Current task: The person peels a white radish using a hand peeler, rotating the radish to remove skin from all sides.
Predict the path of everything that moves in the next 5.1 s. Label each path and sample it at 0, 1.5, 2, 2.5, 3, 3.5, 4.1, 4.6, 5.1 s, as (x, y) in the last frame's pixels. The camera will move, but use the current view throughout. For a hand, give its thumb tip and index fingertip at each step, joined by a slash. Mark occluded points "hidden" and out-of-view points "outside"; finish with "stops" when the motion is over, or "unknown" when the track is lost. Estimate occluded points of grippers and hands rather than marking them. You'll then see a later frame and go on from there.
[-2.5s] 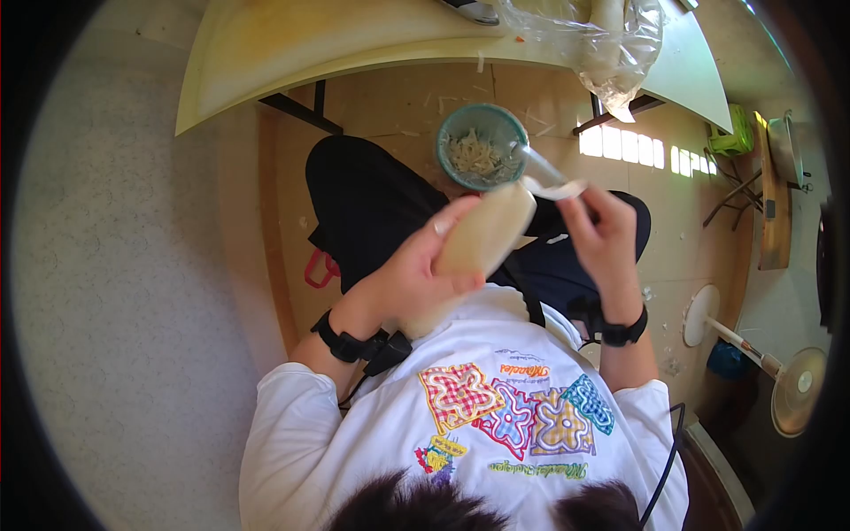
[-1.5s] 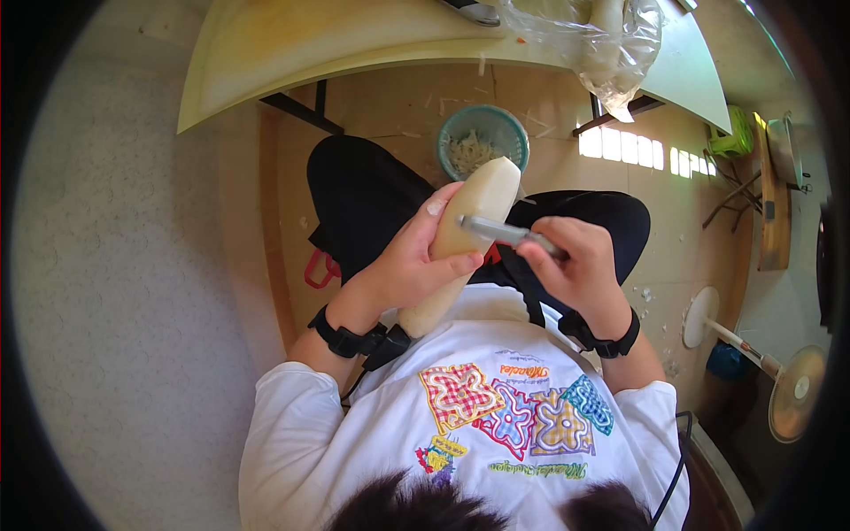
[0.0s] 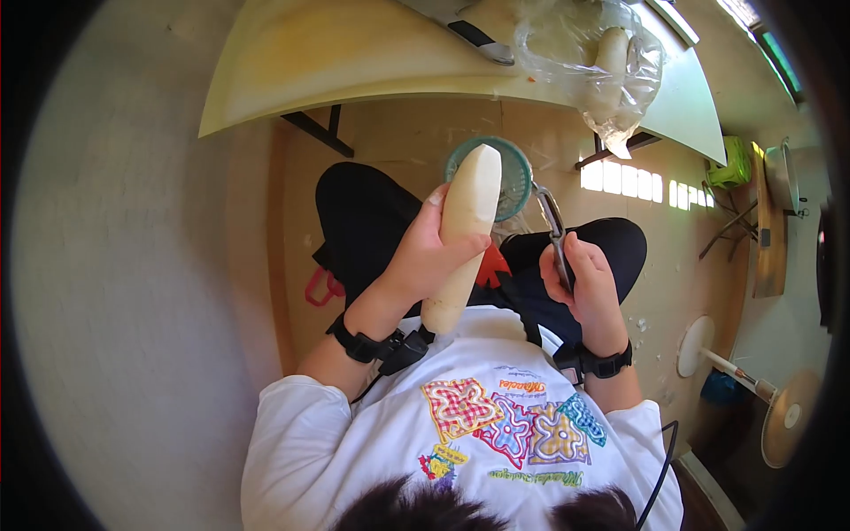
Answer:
white radish: (464, 234) (473, 251) (478, 258) (475, 263) (477, 272) (482, 266) (479, 266) (471, 258) (475, 265)
metal hand peeler: (555, 234) (519, 246) (524, 247) (510, 263) (529, 239) (583, 201) (580, 177) (510, 260) (532, 242)
left hand: (487, 235)/(464, 187) (492, 262)/(490, 207) (501, 270)/(495, 213) (494, 276)/(491, 218) (494, 289)/(489, 228) (499, 289)/(496, 222) (498, 292)/(492, 224) (492, 278)/(486, 214) (489, 285)/(488, 224)
right hand: (571, 228)/(547, 272) (527, 255)/(538, 253) (530, 259)/(538, 259) (518, 272)/(530, 265) (538, 248)/(546, 251) (581, 220)/(576, 232) (557, 203)/(565, 187) (518, 271)/(526, 260) (538, 255)/(543, 251)

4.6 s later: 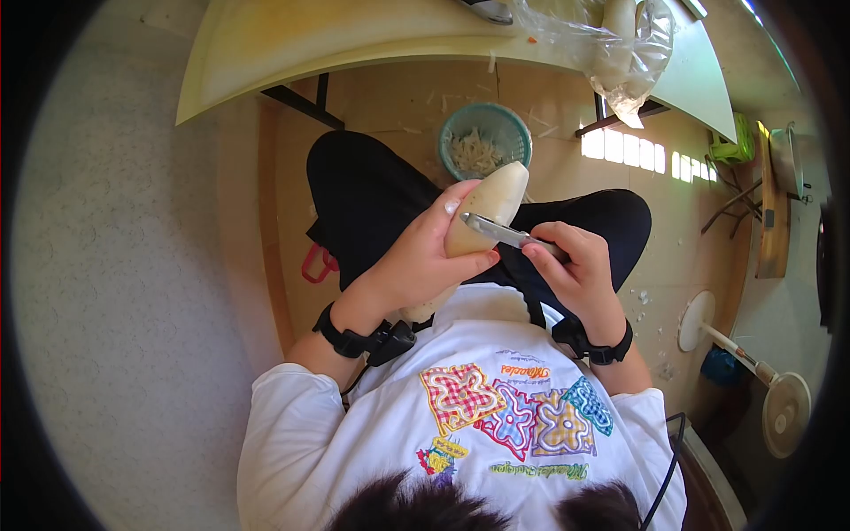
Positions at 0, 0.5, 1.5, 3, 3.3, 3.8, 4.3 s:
metal hand peeler: (513, 238) (536, 218) (565, 201) (568, 179) (544, 230) (516, 239) (566, 186)
left hand: (492, 258)/(485, 187) (489, 266)/(487, 197) (495, 253)/(483, 192) (486, 265)/(487, 202) (494, 258)/(495, 198) (485, 252)/(479, 196) (486, 266)/(474, 202)
right hand: (521, 250)/(530, 238) (543, 232)/(548, 228) (569, 215)/(566, 220) (577, 194)/(574, 210) (552, 239)/(556, 240) (523, 251)/(538, 247) (574, 201)/(577, 215)

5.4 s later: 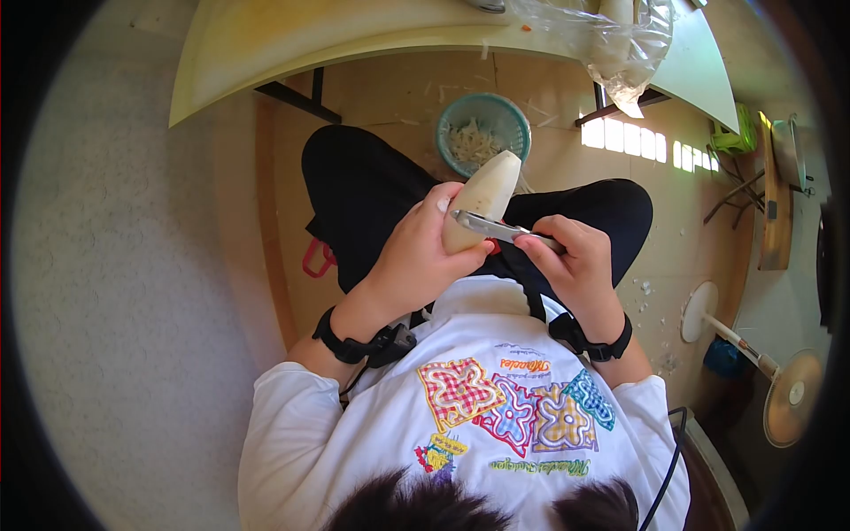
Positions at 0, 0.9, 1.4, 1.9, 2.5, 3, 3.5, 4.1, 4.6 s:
white radish: (465, 228) (463, 220) (456, 224) (459, 229) (467, 232) (479, 244) (472, 232) stops
metal hand peeler: (506, 232) (522, 230) (502, 226) (504, 233) (518, 219) (571, 196) (501, 251) (523, 219) (542, 191)
left hand: (486, 247)/(471, 191) (494, 237)/(472, 185) (478, 251)/(476, 189) (480, 254)/(476, 196) (479, 259)/(474, 199) (490, 274)/(491, 211) (495, 261)/(477, 203) (488, 259)/(478, 203) (486, 265)/(478, 206)
right hand: (516, 245)/(533, 237) (539, 238)/(545, 237) (520, 235)/(531, 231) (513, 243)/(529, 233) (525, 227)/(541, 222) (580, 207)/(576, 218) (512, 266)/(526, 248) (529, 237)/(543, 226) (547, 207)/(558, 209)

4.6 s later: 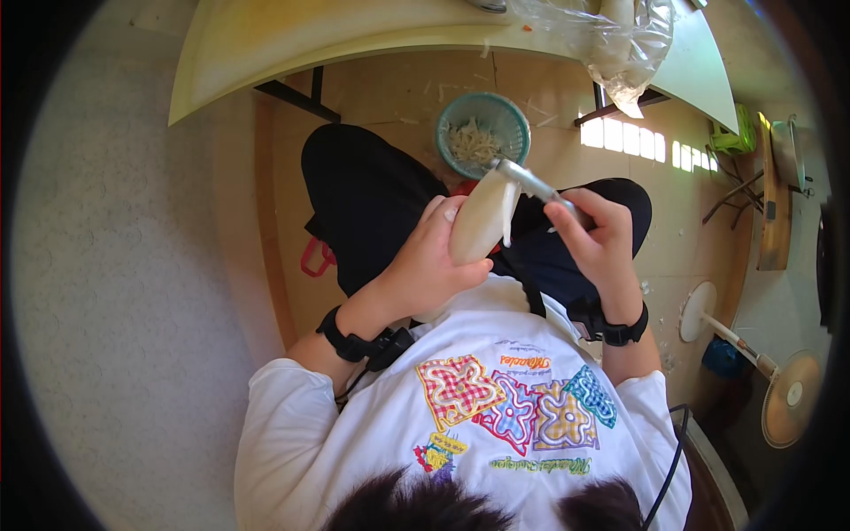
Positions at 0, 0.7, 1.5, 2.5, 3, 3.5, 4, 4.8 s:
white radish: (473, 238) (488, 253) (481, 258) (455, 219) stops
metal hand peeler: (543, 191) (562, 169) (552, 232) (523, 234) (483, 242) (494, 226) (554, 180) (515, 211)
left hand: (487, 265)/(479, 206) (493, 285)/(497, 223) (488, 293)/(497, 227) (479, 241)/(464, 186) (479, 246)/(467, 186) (473, 247)/(455, 193) (469, 244)/(453, 186) (465, 245)/(464, 188)
right hand: (548, 207)/(559, 209) (543, 210)/(537, 191) (568, 242)/(574, 236) (529, 254)/(543, 241) (493, 257)/(500, 243) (505, 238)/(512, 227) (561, 197)/(563, 197) (526, 223)/(532, 215)

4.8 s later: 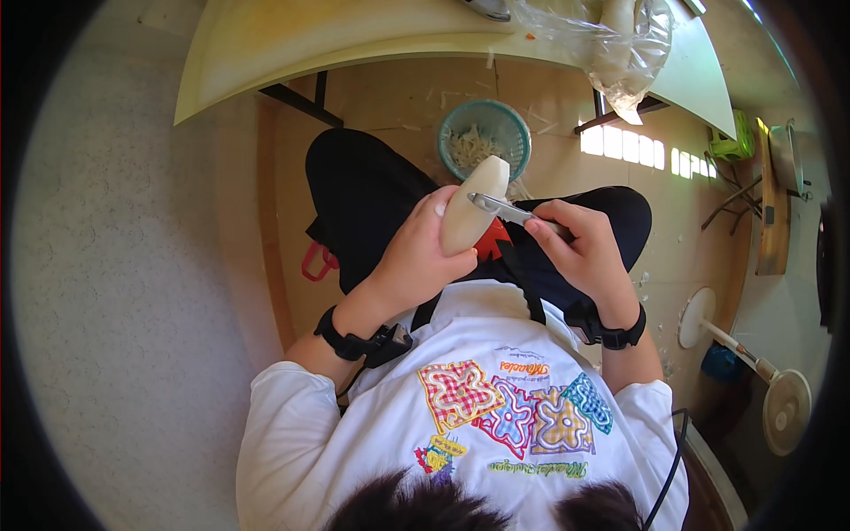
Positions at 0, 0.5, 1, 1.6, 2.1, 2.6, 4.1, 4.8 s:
white radish: (461, 228) (463, 229) (437, 203) (477, 207) (483, 215) (467, 199) (514, 150) (484, 272)
metal hand peeler: (518, 215) (556, 179) (550, 169) (555, 182) (553, 196) (566, 178) (608, 193) (559, 261)
left hand: (469, 249)/(468, 192) (470, 255)/(469, 193) (455, 231)/(442, 170) (479, 265)/(519, 160) (477, 277)/(519, 193) (477, 245)/(503, 162) (407, 102)/(452, 66) (534, 210)/(553, 246)
right hand: (529, 227)/(535, 219) (563, 196)/(562, 200) (558, 181)/(568, 184) (577, 180)/(552, 216) (571, 189)/(550, 237) (538, 203)/(565, 198) (548, 252)/(607, 228) (570, 281)/(550, 230)

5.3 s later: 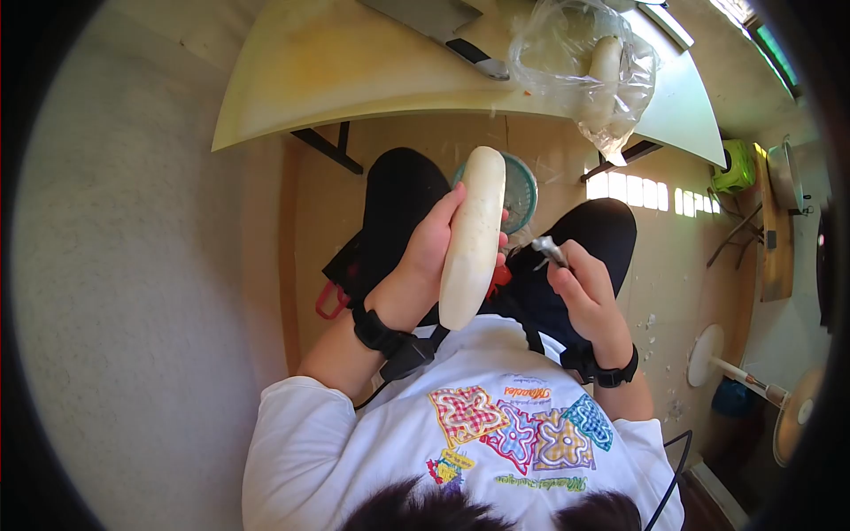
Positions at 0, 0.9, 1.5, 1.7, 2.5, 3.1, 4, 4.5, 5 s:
white radish: (474, 236) (477, 246) (476, 250) (479, 260) (462, 249) (469, 249) (476, 257) (477, 260) (466, 245)
metal hand peeler: (552, 254) (493, 269) (503, 242) (520, 224) (544, 237) (480, 296) (501, 249) (540, 206) (488, 310)
left hand: (458, 185)/(502, 204) (458, 198)/(506, 223) (458, 203)/(502, 223) (467, 212)/(512, 242) (445, 203)/(488, 227) (448, 199)/(491, 225) (455, 212)/(501, 236) (457, 213)/(504, 240) (443, 192)/(492, 214)
right hand: (548, 275)/(552, 273) (512, 284)/(496, 260) (522, 266)/(504, 243) (538, 247)/(524, 219) (554, 256)/(551, 217) (511, 306)/(488, 291) (525, 266)/(510, 245) (551, 227)/(545, 203) (513, 316)/(497, 301)

